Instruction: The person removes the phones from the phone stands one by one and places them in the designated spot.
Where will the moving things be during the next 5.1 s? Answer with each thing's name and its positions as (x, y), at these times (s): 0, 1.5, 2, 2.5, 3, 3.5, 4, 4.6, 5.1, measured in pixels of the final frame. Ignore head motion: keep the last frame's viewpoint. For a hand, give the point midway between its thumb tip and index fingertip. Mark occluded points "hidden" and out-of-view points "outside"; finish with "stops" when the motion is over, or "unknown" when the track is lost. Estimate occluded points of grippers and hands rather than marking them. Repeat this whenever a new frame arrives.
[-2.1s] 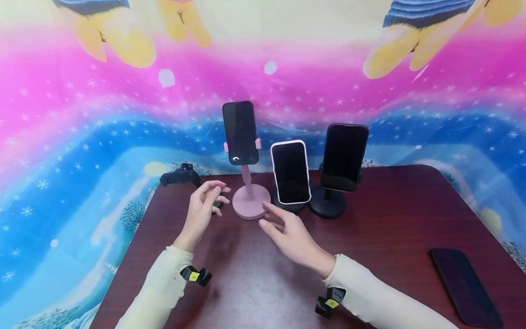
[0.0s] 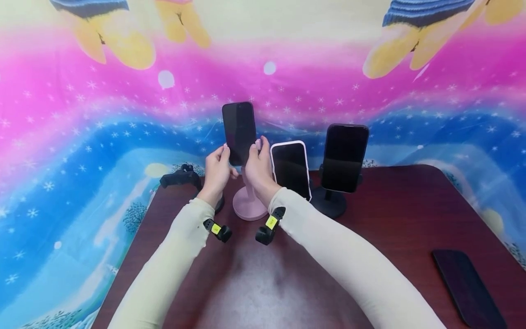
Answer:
black phone: (240, 133) (230, 139) (227, 140) (229, 146) (242, 157) (254, 167) (270, 181) (290, 193) (299, 201)
pink phone stand: (246, 182) (241, 189) (239, 195) (239, 204) (250, 214) (259, 225) (278, 236) (293, 247) (298, 254)
left hand: (231, 143) (221, 151) (217, 153) (218, 162) (229, 174) (240, 186) (258, 203) (277, 213) (286, 221)
right hand: (261, 138) (252, 143) (251, 145) (253, 154) (267, 167) (278, 178) (297, 193) (310, 205) (318, 213)

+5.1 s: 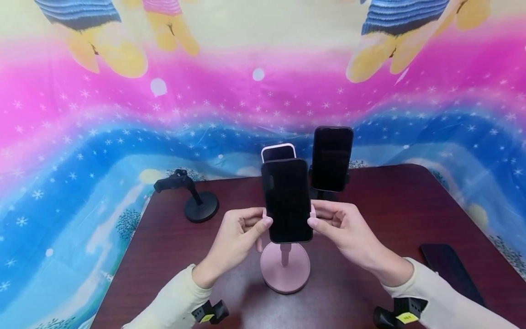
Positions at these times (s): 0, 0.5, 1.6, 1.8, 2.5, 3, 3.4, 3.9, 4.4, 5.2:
left hand: (276, 220) (278, 219) (266, 209) (268, 207) stops
right hand: (306, 211) (307, 212) (304, 209) (303, 209) (303, 204) (290, 178) (276, 180) (278, 180) (278, 182) (279, 178)

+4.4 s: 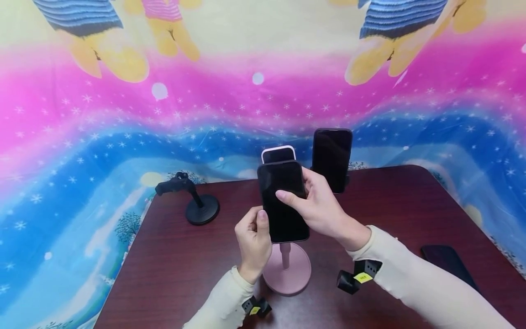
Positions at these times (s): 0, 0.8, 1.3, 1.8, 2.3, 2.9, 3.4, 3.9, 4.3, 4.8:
black phone: (284, 202) (284, 200) (286, 201) (287, 200) (286, 197) (285, 193) (285, 191) (302, 163) (318, 136) (328, 156)
left hand: (271, 211) (271, 209) (274, 213) (274, 214) (274, 214) (273, 213) (272, 214) (271, 218) (271, 222) (274, 222)
right hand: (279, 184) (279, 180) (281, 182) (282, 180) (281, 176) (281, 172) (280, 169) unknown

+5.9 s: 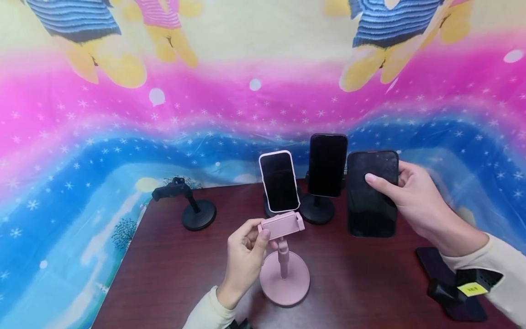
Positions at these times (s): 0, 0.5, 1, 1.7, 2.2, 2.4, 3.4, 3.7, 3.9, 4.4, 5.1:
black phone: (372, 194) (384, 207) (403, 235) (418, 265) (420, 274) (420, 274) (417, 275) stops
pink phone stand: (283, 255) (282, 254) (284, 255) (284, 255) (284, 255) (284, 255) (271, 251) (267, 248) (265, 246) (260, 243) (255, 236)
left hand: (274, 229) (273, 226) (274, 225) (274, 226) (273, 225) (274, 226) (253, 216) (250, 214) (247, 213) (243, 209) (237, 203)
right hand: (371, 173) (382, 189) (400, 218) (415, 240) (415, 251) (415, 258) (415, 251) stops

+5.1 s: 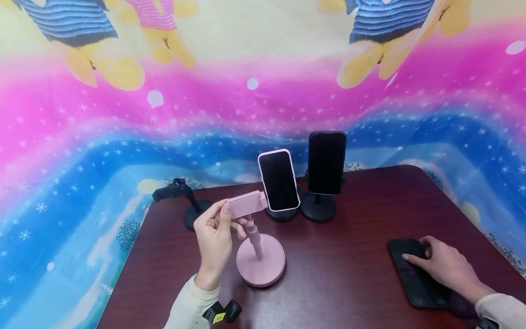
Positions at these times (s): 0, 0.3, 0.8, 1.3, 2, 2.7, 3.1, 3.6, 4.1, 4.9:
pink phone stand: (254, 236) (251, 235) (246, 229) (240, 218) (235, 201) (230, 188) (230, 186) (229, 187) stops
left hand: (236, 203) (234, 201) (229, 196) (223, 186) (217, 171) (217, 159) (217, 156) (216, 156) (213, 156) (204, 159)
right hand: (416, 249) (414, 249) (414, 249) (413, 249) (406, 231) (394, 225) stops

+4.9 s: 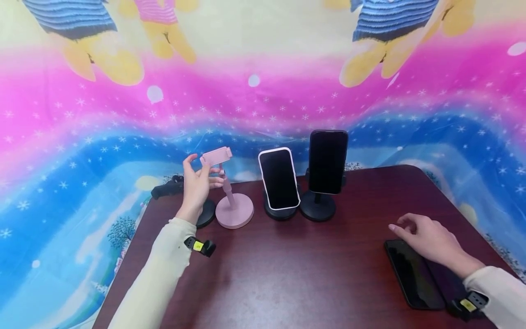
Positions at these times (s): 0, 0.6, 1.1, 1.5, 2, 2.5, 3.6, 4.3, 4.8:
left hand: (203, 157) (205, 163) (213, 173) (230, 179) (242, 186) (255, 193) (268, 191) (267, 191) (266, 198)
right hand: (395, 227) (393, 224) (382, 219) (363, 214) (334, 209) (313, 206) (301, 190) (300, 190) (300, 194)

